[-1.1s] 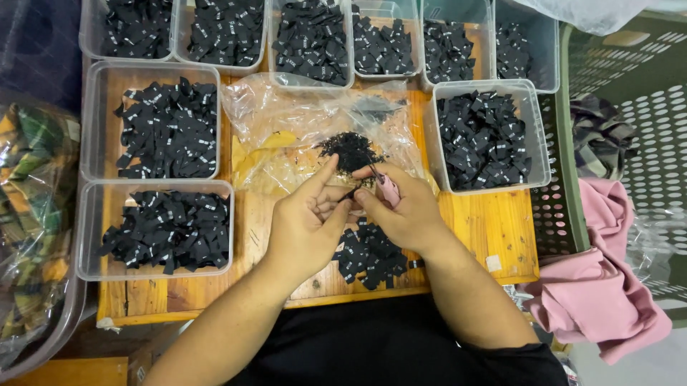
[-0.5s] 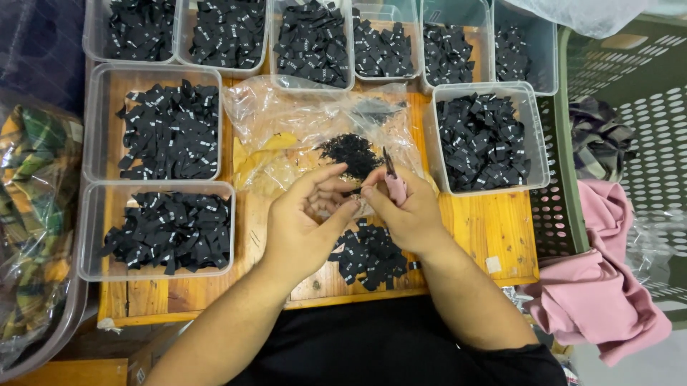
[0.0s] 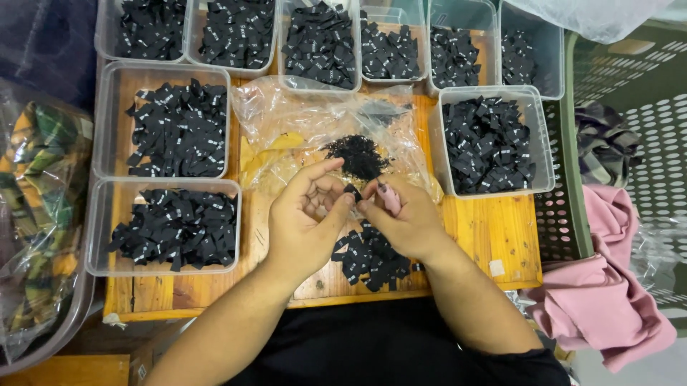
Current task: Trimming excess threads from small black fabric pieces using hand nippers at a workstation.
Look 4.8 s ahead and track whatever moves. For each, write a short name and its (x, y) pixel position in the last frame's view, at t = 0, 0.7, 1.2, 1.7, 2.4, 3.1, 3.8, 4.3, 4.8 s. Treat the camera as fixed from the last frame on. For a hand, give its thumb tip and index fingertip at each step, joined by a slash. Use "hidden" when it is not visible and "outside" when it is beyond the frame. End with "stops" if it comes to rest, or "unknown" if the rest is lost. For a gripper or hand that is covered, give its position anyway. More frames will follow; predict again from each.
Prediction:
pink-handled thread nippers: (388, 196) (396, 194) (396, 196) (390, 196) (368, 203) (369, 205) (369, 207) (367, 207) (361, 200)
small black fabric label: (352, 192) (356, 200) (362, 204) (353, 189) (349, 193) (349, 194) (349, 198) (350, 200) (349, 195)
left hand: (348, 199)/(340, 161) (352, 208)/(343, 157) (358, 210)/(354, 165) (346, 196)/(353, 185) (344, 197)/(350, 192) (346, 199)/(352, 196) (349, 198)/(351, 202) stops
right hand: (361, 204)/(362, 194) (365, 204)/(365, 193) (365, 205)/(366, 195) (370, 197)/(366, 196) (368, 206)/(363, 211) (369, 208)/(366, 217) (370, 209)/(372, 221) (366, 214)/(368, 221) (364, 204)/(374, 220)

